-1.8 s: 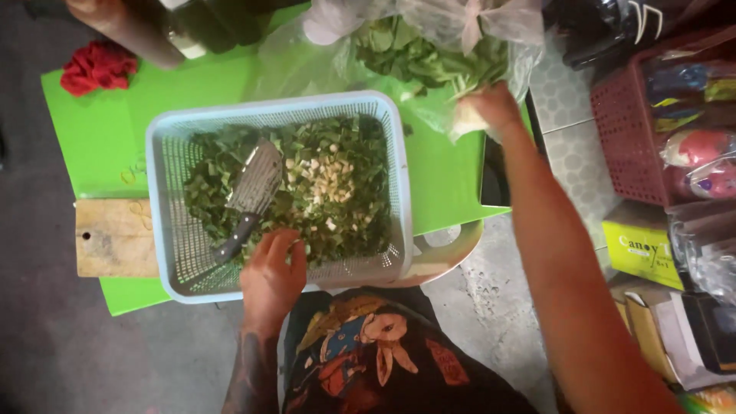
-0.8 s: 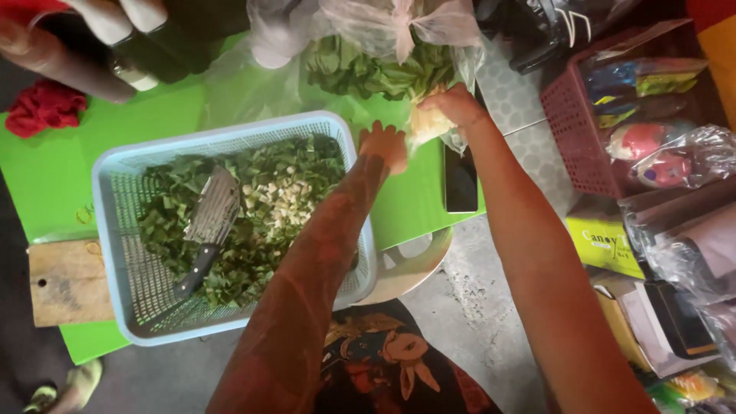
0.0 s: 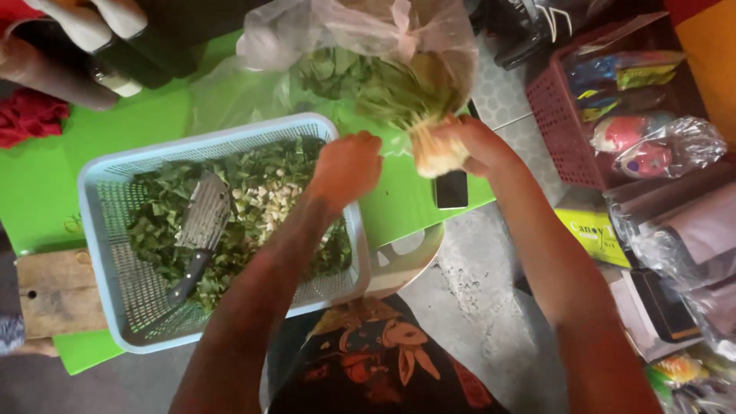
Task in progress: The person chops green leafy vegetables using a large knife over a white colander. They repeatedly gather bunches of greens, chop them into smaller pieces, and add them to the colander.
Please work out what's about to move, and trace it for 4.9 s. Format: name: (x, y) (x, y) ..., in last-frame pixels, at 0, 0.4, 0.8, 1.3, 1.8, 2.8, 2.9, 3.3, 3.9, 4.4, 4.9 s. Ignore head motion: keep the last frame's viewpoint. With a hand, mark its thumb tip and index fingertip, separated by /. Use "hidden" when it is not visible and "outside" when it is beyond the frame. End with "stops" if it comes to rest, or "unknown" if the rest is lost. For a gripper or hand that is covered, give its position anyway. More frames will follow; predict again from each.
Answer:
large knife with black handle: (201, 228) (201, 228) (201, 228) (201, 228) (201, 228) (201, 228) (201, 228) (201, 228) (173, 228) (221, 239) (226, 226)
bunch of leafy greens with white stems: (419, 113) (338, 173) (268, 198) (309, 205) (247, 224) (311, 242) (314, 243) (277, 228) (278, 225) stops
white rectangular plastic colander: (225, 230) (225, 230) (225, 230) (225, 230) (225, 230) (225, 230) (218, 234) (209, 240) stops
left hand: (371, 166)/(371, 159) (355, 279)/(310, 209) (252, 242)/(250, 237) (222, 247)/(215, 238) (241, 268)/(215, 227) (172, 280)/(139, 269) (145, 290)/(102, 273) (136, 279)/(120, 263) (184, 266)/(164, 264) (217, 285)/(201, 271) (225, 264)/(215, 263)
right hand: (427, 130)/(435, 126) (331, 215)/(339, 218) (255, 235)/(264, 232) (297, 257)/(316, 241) (229, 310)/(241, 291) (283, 243)/(292, 209) (289, 240)/(298, 208) (261, 229)/(261, 196) (253, 220)/(257, 202) (262, 234)/(260, 196) (265, 210)/(263, 196)

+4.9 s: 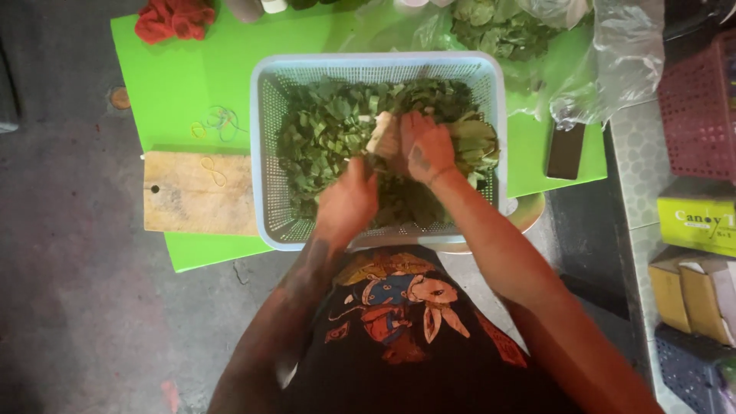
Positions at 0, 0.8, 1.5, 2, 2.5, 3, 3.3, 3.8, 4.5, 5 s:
large knife with black handle: (378, 144) (367, 153) (386, 131) (353, 148) (316, 141) (331, 117) (344, 151) (341, 143) (378, 155) (382, 151)
thin white vegetable stalk: (373, 166) (373, 166) (373, 166) (373, 166) (392, 142) (416, 93) (407, 105) (317, 153) stops
left hand: (378, 178)/(364, 177) (355, 194)/(338, 188) (386, 159)/(370, 154) (350, 189)/(335, 190) (317, 191)/(302, 188) (344, 193)/(327, 177) (340, 207)/(324, 200) (342, 199)/(326, 188) (376, 192)/(363, 191) (370, 192)/(357, 190)
right hand: (404, 139)/(407, 124) (399, 149)/(408, 127) (404, 144)/(405, 132) (396, 158)/(392, 116) (372, 144)/(371, 142) (400, 100)/(401, 97) (406, 113)/(403, 105) (385, 149)/(395, 112) (412, 147)/(412, 137) (394, 161)/(415, 135)

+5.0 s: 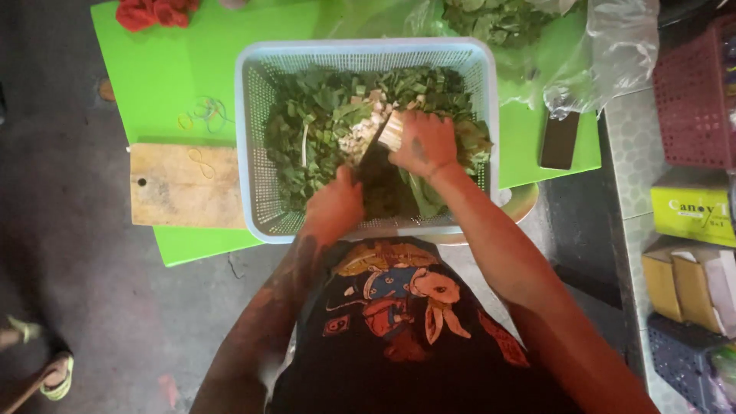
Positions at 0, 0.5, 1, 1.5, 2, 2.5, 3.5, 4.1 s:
large knife with black handle: (373, 144) (310, 134) (343, 124) (357, 108) (379, 89) (359, 76) (385, 124) (377, 130)
bunch of leafy greens with white stems: (437, 145) (421, 98) (408, 145) (421, 149) (412, 155) (398, 146) (427, 141) (426, 136)
left hand: (361, 185)/(348, 183) (318, 186)/(306, 187) (364, 168)/(349, 169) (385, 169)/(369, 156) (391, 155)/(381, 138) (373, 139)/(360, 115) (387, 161)/(375, 156) (371, 183)/(356, 174)
right hand: (385, 153)/(406, 127) (425, 109)/(488, 58) (430, 143)/(449, 139) (403, 170)/(442, 121) (384, 196)/(421, 113) (390, 173)/(404, 113) (410, 142)/(411, 121) (405, 137)/(419, 116)

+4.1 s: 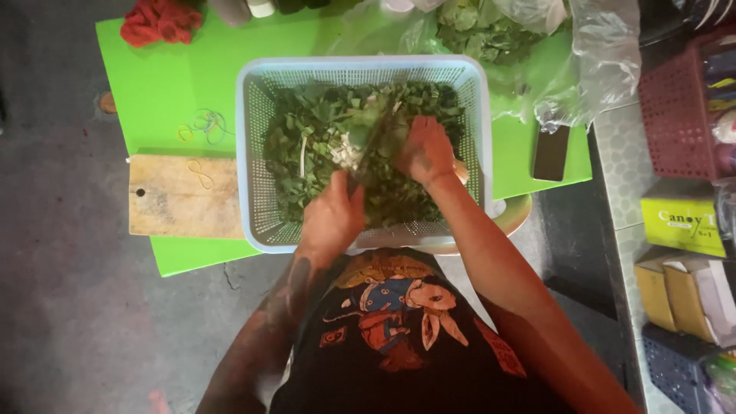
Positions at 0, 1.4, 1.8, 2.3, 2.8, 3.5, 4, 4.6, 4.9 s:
large knife with black handle: (374, 144) (371, 161) (360, 165) (379, 159) (398, 140) (394, 152) (392, 154) (407, 135) (400, 140)
left hand: (367, 195)/(353, 186) (353, 201)/(337, 195) (350, 211)/(334, 202) (372, 205)/(355, 199) (397, 181)/(385, 177) (371, 194)/(359, 190) (383, 205)/(367, 194) (399, 174)/(389, 166) (400, 179)/(389, 172)
right hand: (401, 150)/(414, 130) (389, 191)/(420, 124) (399, 173)/(424, 113) (389, 173)/(423, 126) (412, 152)/(416, 136) (405, 177)/(431, 132) (402, 170)/(418, 130) (407, 137)/(418, 122) (403, 143)/(413, 136)

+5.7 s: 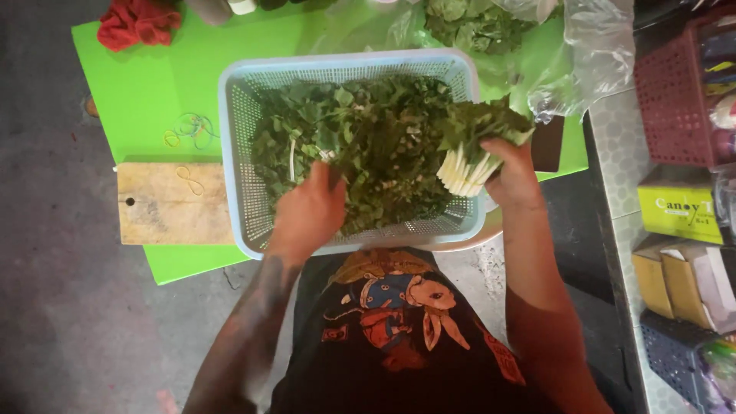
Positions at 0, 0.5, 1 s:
large knife with black handle: (351, 149) (364, 173) (368, 165)
bunch of leafy greens with white stems: (478, 145) (472, 140) (406, 137)
left hand: (347, 192)/(331, 185) (360, 218)/(341, 211) (364, 212)/(348, 202)
right hand: (477, 141)/(488, 113) (503, 114)/(473, 106) (356, 170)/(404, 100)

